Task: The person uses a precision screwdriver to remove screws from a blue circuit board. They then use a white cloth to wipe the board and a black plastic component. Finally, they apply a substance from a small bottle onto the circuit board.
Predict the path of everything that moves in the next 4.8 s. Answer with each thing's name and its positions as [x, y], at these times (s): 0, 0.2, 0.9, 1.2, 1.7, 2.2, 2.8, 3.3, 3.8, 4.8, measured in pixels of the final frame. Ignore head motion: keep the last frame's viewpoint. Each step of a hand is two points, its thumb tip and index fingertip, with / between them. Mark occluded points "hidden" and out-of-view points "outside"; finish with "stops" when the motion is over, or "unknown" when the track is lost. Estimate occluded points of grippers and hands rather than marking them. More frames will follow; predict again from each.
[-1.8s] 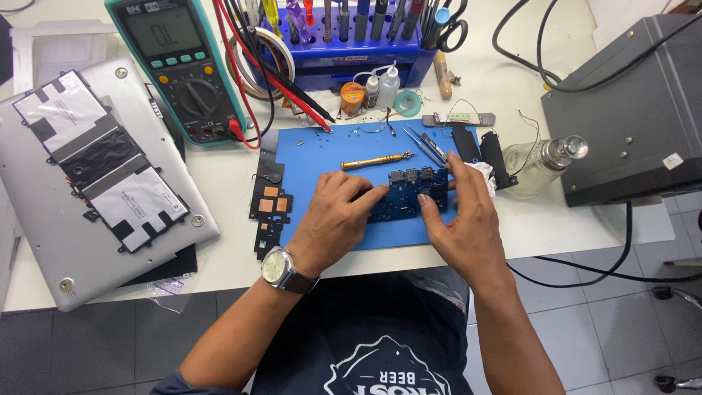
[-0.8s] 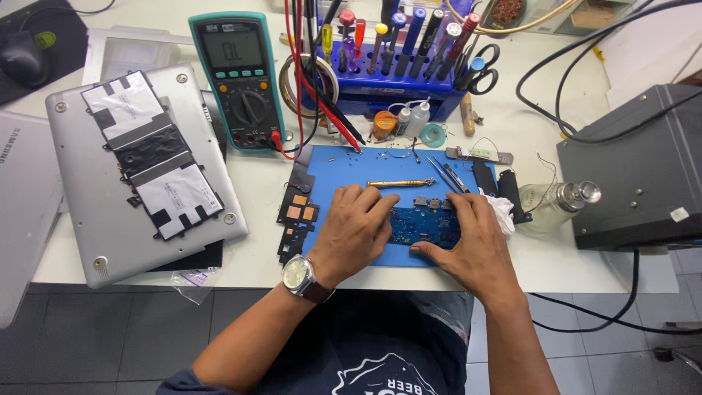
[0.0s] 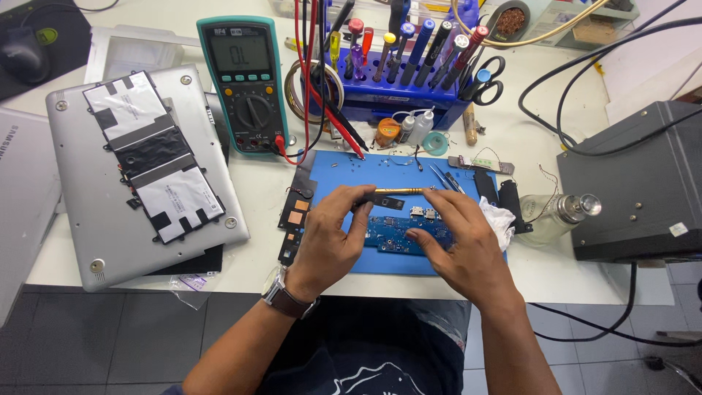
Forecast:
blue circuit board: [399, 235] [399, 235] [395, 231] [408, 234] [404, 220] [404, 223] [401, 222] [402, 231] [396, 239] [395, 239]
small flat black and silver strip: [385, 202] [385, 199] [370, 181] stops
left hand: [368, 203]/[378, 188] [366, 197]/[372, 179] [379, 249]/[373, 207] [378, 250]/[386, 207] [364, 236]/[376, 202] [365, 236]/[377, 207] [365, 237]/[375, 189] [370, 236]/[373, 211] [372, 247]/[373, 208] [364, 249]/[374, 202]
right hand: [414, 231]/[422, 192] [390, 206]/[382, 190] [403, 211]/[401, 180] [424, 262]/[431, 205] [436, 243]/[449, 197] [443, 247]/[454, 198] [435, 239]/[451, 195] [455, 231]/[455, 221] [442, 260]/[442, 248] [436, 262]/[432, 217]

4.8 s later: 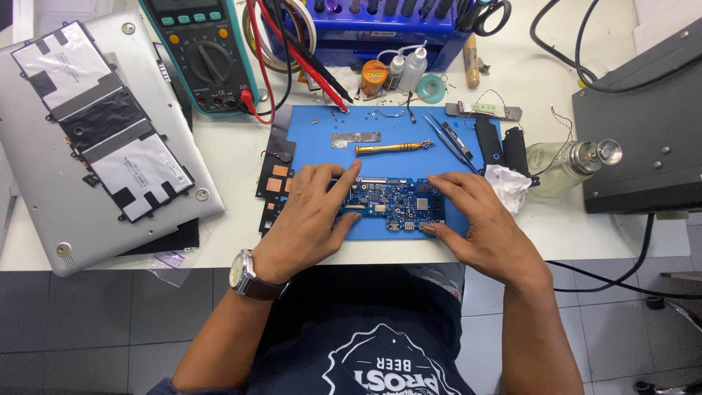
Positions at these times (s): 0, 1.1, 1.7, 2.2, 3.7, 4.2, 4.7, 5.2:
left hand: [352, 215]/[360, 162] [353, 217]/[362, 177] [354, 214]/[362, 173] [355, 215]/[364, 168] [356, 210]/[342, 151] [364, 220]/[357, 156] stops
right hand: [431, 225]/[426, 176] [431, 226]/[429, 179] [416, 215]/[429, 172] [417, 217]/[444, 161] [404, 235]/[457, 159] [406, 234]/[462, 155] [404, 237]/[458, 156] [405, 239]/[456, 159]

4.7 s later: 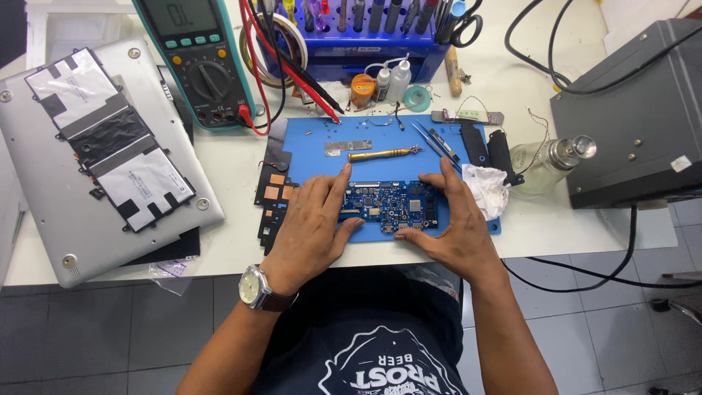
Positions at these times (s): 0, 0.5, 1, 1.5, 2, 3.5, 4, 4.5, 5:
blue circuit board: [383, 204] [383, 204] [383, 205] [382, 209] [383, 209] [392, 202] [400, 204] [395, 199] [386, 186]
left hand: [360, 218]/[349, 163] [358, 217]/[347, 165] [357, 219]/[351, 171] [364, 222]/[351, 179] [367, 222]/[356, 186] [383, 212]/[383, 175] [385, 215]/[390, 184] [385, 216]/[385, 186] [370, 203]/[372, 177]
right hand: [398, 236]/[444, 157] [399, 238]/[442, 160] [399, 236]/[435, 163] [397, 239]/[434, 165] [396, 234]/[415, 176] [399, 226]/[397, 180] [409, 226]/[403, 184] [409, 215]/[407, 163] [392, 113]/[395, 103]

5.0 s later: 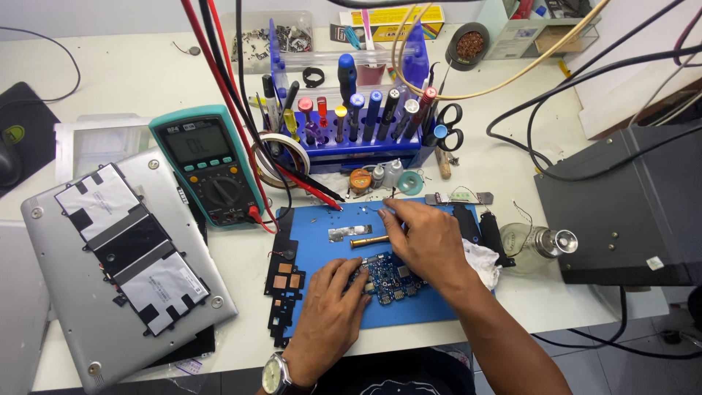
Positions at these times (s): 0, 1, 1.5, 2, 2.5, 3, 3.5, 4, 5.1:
small dropper bottle with black label: [377, 177] [428, 198] [396, 284] [416, 279] [449, 248] [432, 258] [424, 272] [415, 275] [427, 270]
left hand: [367, 295]/[368, 269] [366, 294]/[364, 265] [381, 289]/[391, 275] [376, 296]/[382, 296] [368, 293]/[354, 260] [362, 294]/[357, 252] [365, 298]/[367, 256] [365, 299]/[365, 263] [367, 299]/[362, 256]
right hand: [382, 214]/[385, 200] [421, 196]/[422, 194] [389, 284]/[386, 253] [414, 292]/[408, 269] [467, 240]/[440, 241] [438, 260]/[424, 250] [419, 282]/[416, 264] [407, 278]/[409, 274] [425, 272]/[422, 264]

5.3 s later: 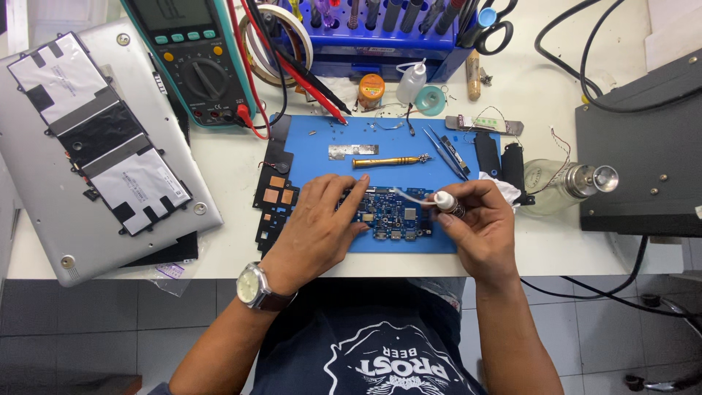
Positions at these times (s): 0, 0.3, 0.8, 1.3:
blue circuit board: [384, 213] [382, 214] [385, 201] [383, 144]
small dropper bottle with black label: [451, 204] [446, 179] [456, 185] [446, 180]
left hand: [364, 223]/[369, 178] [362, 224]/[367, 177] [360, 219]/[362, 174] [359, 155]/[376, 145]
right hand: [439, 213]/[453, 193] [436, 185]/[446, 160] [437, 188]/[454, 178] [472, 188]/[490, 161]

